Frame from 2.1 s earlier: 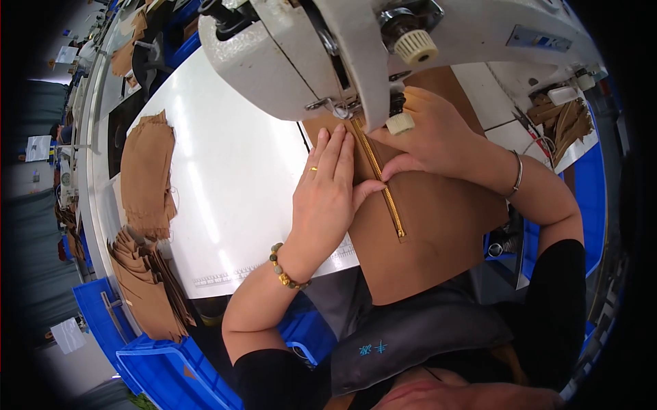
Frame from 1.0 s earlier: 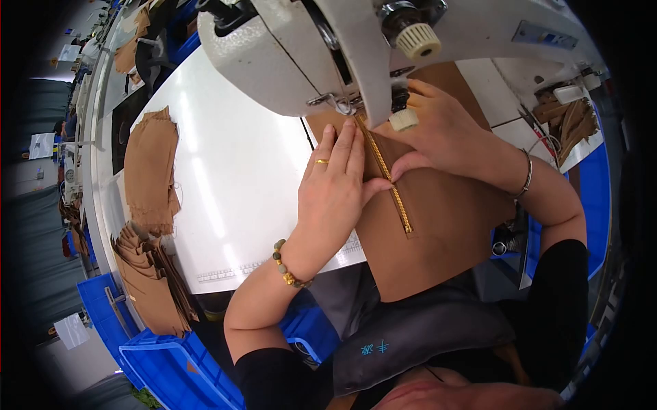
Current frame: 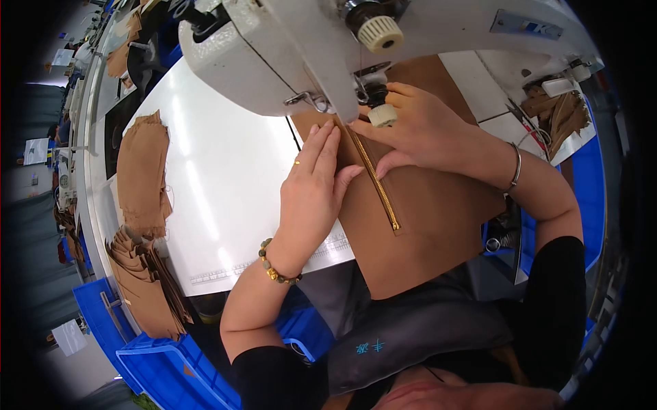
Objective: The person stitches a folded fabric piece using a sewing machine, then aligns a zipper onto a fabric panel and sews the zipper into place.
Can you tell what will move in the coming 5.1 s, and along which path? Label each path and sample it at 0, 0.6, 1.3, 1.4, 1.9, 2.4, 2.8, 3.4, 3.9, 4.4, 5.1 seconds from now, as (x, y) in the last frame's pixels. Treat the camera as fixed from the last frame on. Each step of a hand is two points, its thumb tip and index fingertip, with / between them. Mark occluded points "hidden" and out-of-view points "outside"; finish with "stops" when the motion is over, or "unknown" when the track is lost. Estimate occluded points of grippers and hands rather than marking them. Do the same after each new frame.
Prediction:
left hand: (363, 173)/(334, 130) (366, 179)/(341, 133) (365, 175)/(340, 128) (364, 175)/(339, 128) (325, 244)/(318, 204) (368, 235)/(373, 228) (373, 237)/(378, 231) (374, 252)/(377, 242) (382, 239)/(386, 237) (383, 251)/(380, 239) (376, 259)/(382, 239)
right hand: (382, 174)/(364, 125) (385, 175)/(350, 123) (382, 172)/(348, 119) (379, 168)/(350, 119) (404, 259)/(382, 235) (433, 237)/(404, 212) (431, 246)/(397, 229) (432, 271)/(402, 244) (466, 188)/(461, 154) (441, 193)/(427, 167) (422, 120)/(412, 99)

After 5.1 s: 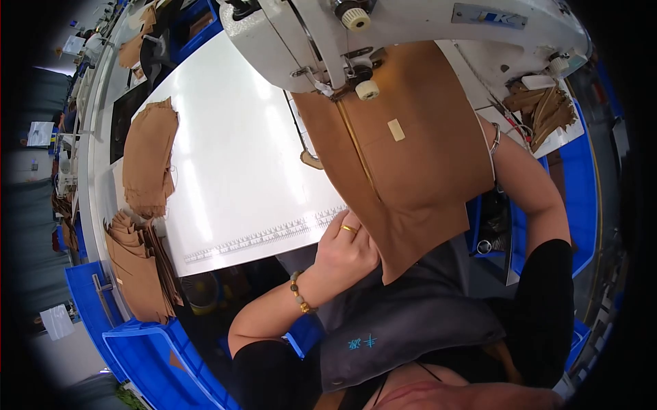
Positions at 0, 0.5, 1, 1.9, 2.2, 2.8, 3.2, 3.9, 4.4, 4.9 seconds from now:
brown fabric panel with gold zipper: (395, 152) (391, 154) (388, 155) (386, 148) (386, 148) (380, 133) (377, 121) (378, 118) (377, 120) (370, 107)
left hand: (366, 236)/(372, 215) (372, 245)/(379, 224) (302, 232)/(312, 215) (372, 213)/(352, 154) (373, 212)/(354, 156) (365, 191)/(344, 137) (354, 162)/(333, 113) (356, 174)/(338, 131) (356, 174)/(348, 138) (350, 145)/(336, 112)
right hand: (411, 112)/(402, 94) (433, 121)/(432, 106) (383, 240)/(371, 210) (386, 214)/(368, 155) (387, 210)/(368, 156) (380, 188)/(358, 135) (368, 159)/(346, 109) (372, 172)/(361, 144) (371, 169)/(361, 142) (360, 137)/(353, 117)

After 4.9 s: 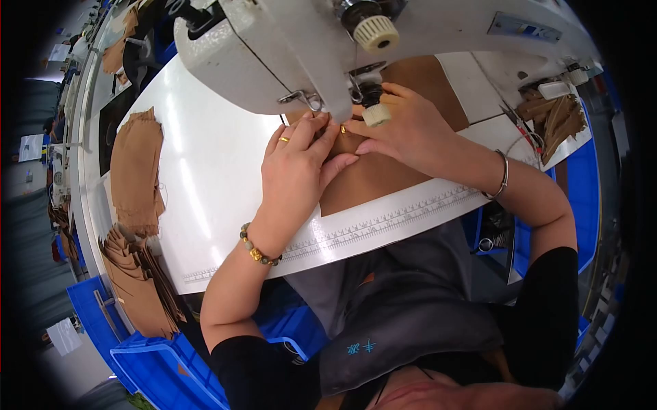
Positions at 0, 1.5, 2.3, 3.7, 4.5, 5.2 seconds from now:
brown fabric panel with gold zipper: (372, 117) (367, 101) (373, 113) (367, 113) (367, 105) (367, 104)
left hand: (351, 162)/(334, 123) (328, 145)/(330, 138) (321, 173)/(319, 170) (354, 172)/(339, 131) (352, 158)/(333, 120) (349, 155)/(330, 122)
right hand: (361, 152)/(353, 128) (373, 120)/(382, 117) (361, 156)/(342, 133) (374, 109)/(363, 105) (360, 139)/(356, 116) (355, 137)/(357, 116)

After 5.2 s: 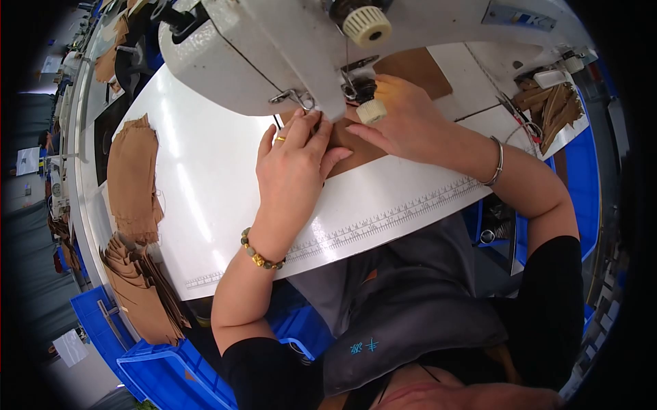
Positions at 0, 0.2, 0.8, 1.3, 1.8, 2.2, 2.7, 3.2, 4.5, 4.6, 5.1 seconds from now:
brown fabric panel with gold zipper: (361, 100) (360, 99) (361, 97) (398, 130) (392, 134) (392, 135) (389, 131) (388, 129) (389, 130) (389, 129) (406, 111)
left hand: (346, 153)/(325, 120) (344, 150)/(326, 117) (342, 149)/(324, 117) (315, 129)/(299, 104) (344, 160)/(321, 120) (346, 167)/(327, 125) (343, 161)/(322, 121) (344, 159)/(320, 121) (344, 158)/(320, 115) (343, 157)/(320, 115) (299, 135)/(298, 119)
right hand: (350, 135)/(352, 113) (351, 134)/(352, 111) (354, 133)/(349, 110) (350, 188)/(335, 158) (362, 164)/(344, 126) (362, 164)/(356, 125) (358, 160)/(354, 119) (357, 159)/(354, 119) (394, 127)/(423, 115) (394, 182)/(417, 162) (281, 236)/(297, 118)

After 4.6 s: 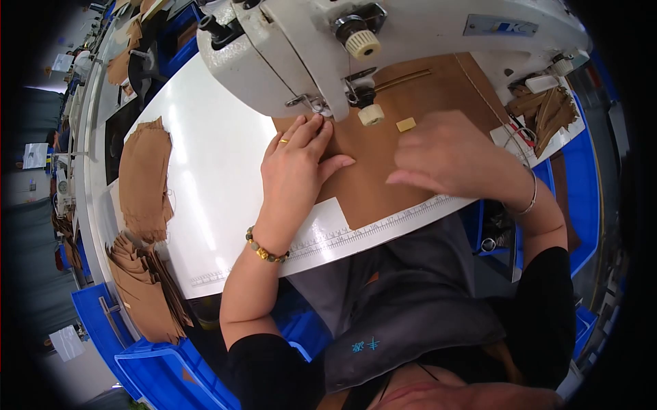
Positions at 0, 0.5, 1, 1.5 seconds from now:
brown fabric panel with gold zipper: (390, 135) (406, 119) stops
left hand: (348, 161)/(327, 122) (308, 140)/(307, 125) (355, 173)/(367, 143) (375, 201)/(374, 151)
right hand: (394, 180)/(414, 164) (291, 224)/(311, 114) (272, 213)/(283, 143) (440, 159)/(439, 133)

